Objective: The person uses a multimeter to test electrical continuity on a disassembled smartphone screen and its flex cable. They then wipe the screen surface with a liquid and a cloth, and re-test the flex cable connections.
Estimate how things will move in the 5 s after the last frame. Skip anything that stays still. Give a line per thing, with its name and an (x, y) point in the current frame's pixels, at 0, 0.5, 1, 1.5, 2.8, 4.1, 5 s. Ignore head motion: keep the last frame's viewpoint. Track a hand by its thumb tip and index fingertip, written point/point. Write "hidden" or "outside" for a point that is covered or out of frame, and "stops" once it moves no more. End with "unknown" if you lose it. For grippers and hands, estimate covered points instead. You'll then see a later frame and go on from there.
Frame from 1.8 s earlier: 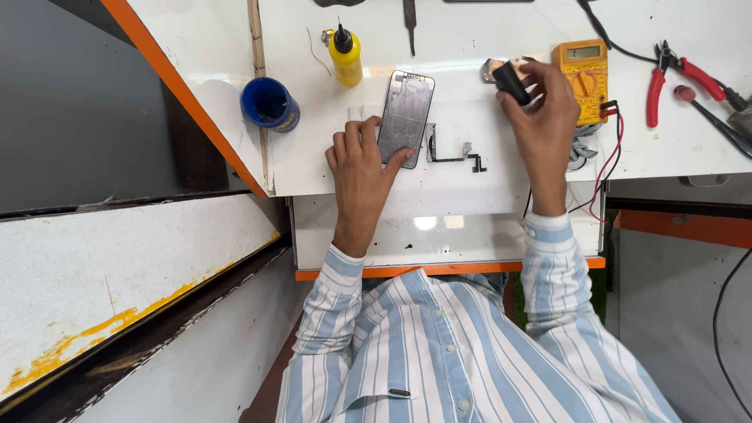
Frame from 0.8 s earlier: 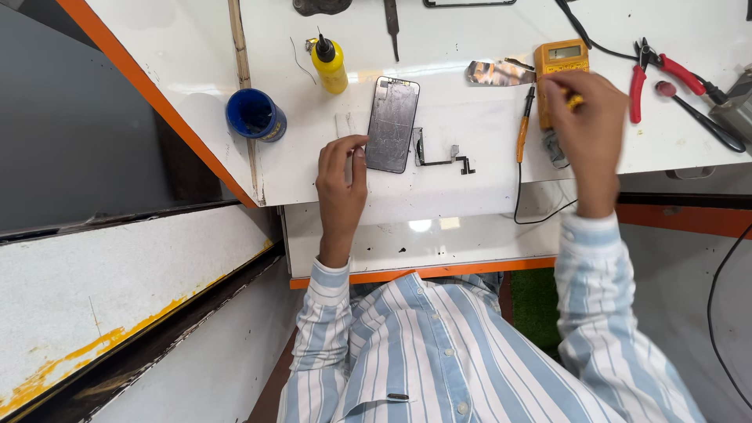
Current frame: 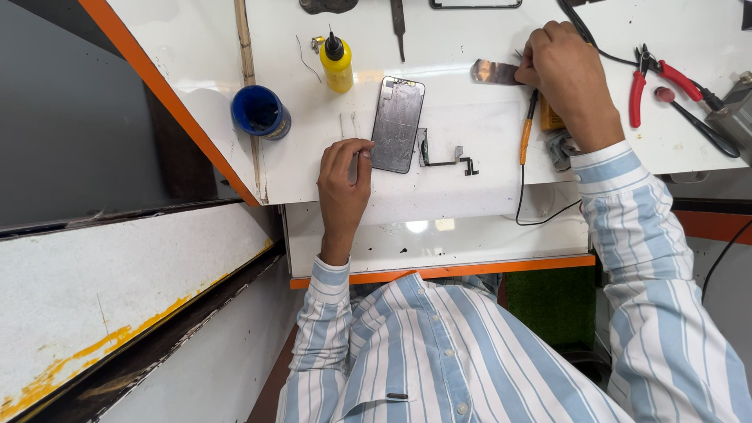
yellow squeeze bottle: (336, 66) (336, 66) (336, 66) (336, 66) (336, 66) (354, 79) (353, 80)
small white wiping cloth: hidden hidden hidden hidden hidden (413, 125) (426, 115)
left hand: (366, 154)/(369, 146) (367, 152)/(370, 145) (369, 152)/(373, 145) (370, 153)/(374, 145) (365, 153)/(365, 145) (367, 106)/(382, 80) (364, 100)/(342, 64)
right hand: (525, 65)/(538, 58) (690, 86)/(696, 89) (740, 91)/(744, 93) (740, 68)/(744, 68) unknown

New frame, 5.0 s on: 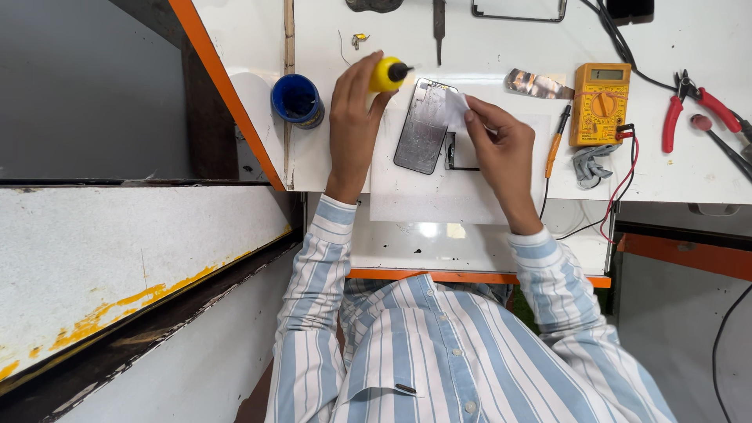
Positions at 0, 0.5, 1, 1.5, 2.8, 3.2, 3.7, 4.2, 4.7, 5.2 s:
smartphone screen panel: (424, 127) (421, 126) (425, 120) (426, 121) (429, 147) (421, 147) (420, 156) stops
yellow squeeze bottle: (385, 74) (371, 66) stops
small white wiping cloth: (456, 112) (429, 101) (416, 136) (419, 138) (417, 156) (435, 127) (437, 118) (435, 133) (419, 176) (456, 156)
left hand: (395, 93)/(379, 55) (404, 148)/(377, 120) (430, 163)/(389, 121) (439, 165)/(384, 115) (417, 192)/(387, 134) (414, 197)/(386, 136) (410, 196)/(382, 138) (415, 200)/(382, 141) (414, 206)/(386, 143) (402, 100)/(351, 55)
right hand: (462, 121)/(459, 101) (435, 153)/(422, 119) (440, 157)/(417, 135) (437, 159)/(422, 129) (430, 192)/(424, 142) (445, 194)/(437, 147) (430, 181)/(428, 133) (420, 191)/(419, 140) (427, 209)/(416, 175) (469, 172)/(465, 161)

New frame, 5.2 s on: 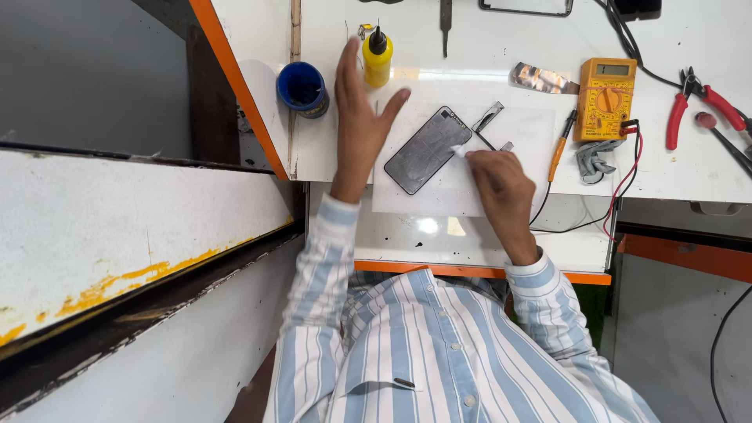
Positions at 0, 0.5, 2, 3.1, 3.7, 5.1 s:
yellow squeeze bottle: (376, 60) (390, 89) (380, 62) stops
small white wiping cloth: (461, 150) (492, 147) (411, 168) (405, 157) (415, 171) (399, 161)
left hand: (408, 93)/(359, 46) (392, 101)/(413, 80) (386, 141)/(367, 118) (417, 195)/(377, 137) (421, 207)/(376, 131) (418, 195)/(379, 132)
right hand: (472, 168)/(469, 156) (498, 156)/(503, 146) (429, 195)/(421, 153) (417, 190)/(414, 143) (430, 213)/(427, 162) (406, 223)/(397, 174)

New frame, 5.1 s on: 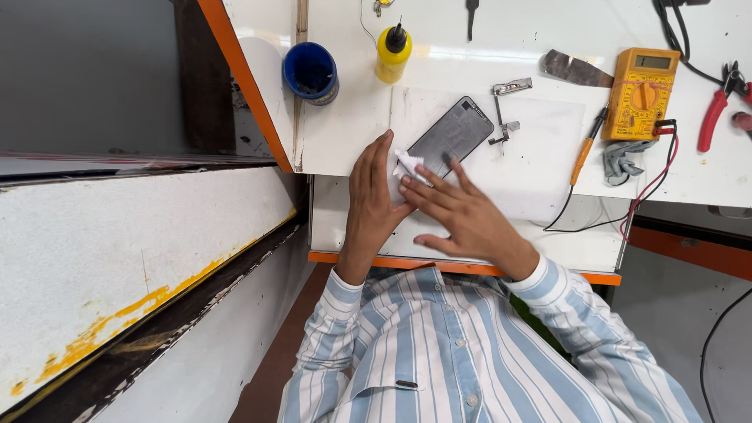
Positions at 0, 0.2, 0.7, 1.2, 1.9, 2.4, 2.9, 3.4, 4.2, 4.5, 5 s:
smartphone screen panel: (447, 141) (451, 141) (446, 143) (446, 143) (447, 144) (452, 131) (455, 123) (455, 124) (458, 119) stops
black flex cable: (498, 109) (498, 109) (498, 109) (498, 109) (498, 109) (498, 109) (528, 122) (596, 153) (507, 189) (502, 187) (508, 174)
small white wiping cloth: (408, 165) (419, 159) (453, 155) hidden hidden hidden hidden hidden hidden hidden hidden
left hand: (427, 199)/(387, 134) (425, 204)/(390, 135) (430, 210)/(391, 137) (430, 207)/(391, 137) (429, 193)/(407, 146) (443, 180)/(414, 127) (460, 178)/(424, 127) (446, 166)/(429, 136) (476, 181)/(472, 169) (468, 181)/(464, 166) (458, 180)/(457, 154)
right hand: (413, 230)/(405, 178) (420, 222)/(415, 170) (462, 190)/(450, 172) (702, 170)/(702, 153) (634, 132)/(673, 117) (596, 133)/(625, 115) (497, 135)/(507, 130) (559, 166)/(566, 165) (511, 193)/(528, 169) (514, 191)/(524, 172) (511, 203)/(522, 200)

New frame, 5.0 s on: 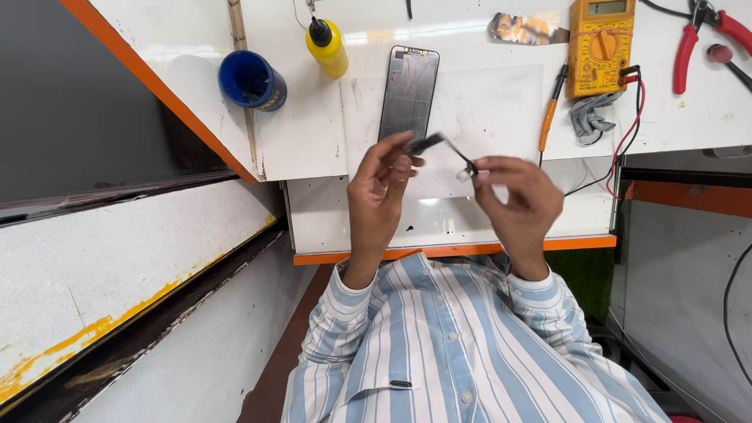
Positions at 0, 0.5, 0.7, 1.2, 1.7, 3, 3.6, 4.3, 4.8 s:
black flex cable: (456, 149) (463, 155) (454, 126) (435, 113) stops
orange multimeter probe with black lead: (550, 110) (550, 110) (550, 110) (550, 110) (556, 109) (387, 149) (379, 143) (370, 145) (370, 143)
red multimeter probe with red lead: hidden hidden hidden hidden hidden hidden (718, 167) (466, 120) (466, 116)
left hand: (411, 162)/(410, 135) (407, 163)/(410, 138) (378, 136)/(362, 113) (359, 83)/(308, 57) (456, 161)/(477, 136) (401, 150)/(405, 135) stops
right hand: (474, 178)/(483, 173) (462, 196)/(471, 197) (450, 168)/(453, 162) (475, 143)/(475, 128) (534, 129)/(556, 108) (592, 196)/(599, 181) (698, 167)/(695, 167) (458, 123)/(460, 112) (453, 121)/(451, 105)

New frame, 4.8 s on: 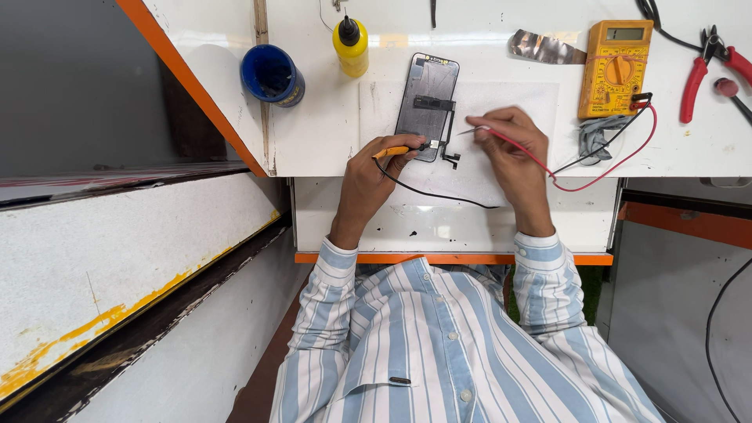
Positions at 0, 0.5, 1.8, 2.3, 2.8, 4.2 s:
orange multimeter probe with black lead: (396, 150) (397, 150) (398, 150) (397, 150) (397, 151) (397, 168)
red multimeter probe with red lead: (483, 129) (460, 137) (456, 146) (460, 140) (460, 135) (460, 134)
right hand: (470, 133)/(469, 117) (453, 141)/(453, 129) (449, 146)/(447, 132) (452, 142)/(451, 129) (454, 137)/(453, 126) (454, 136)/(454, 125)

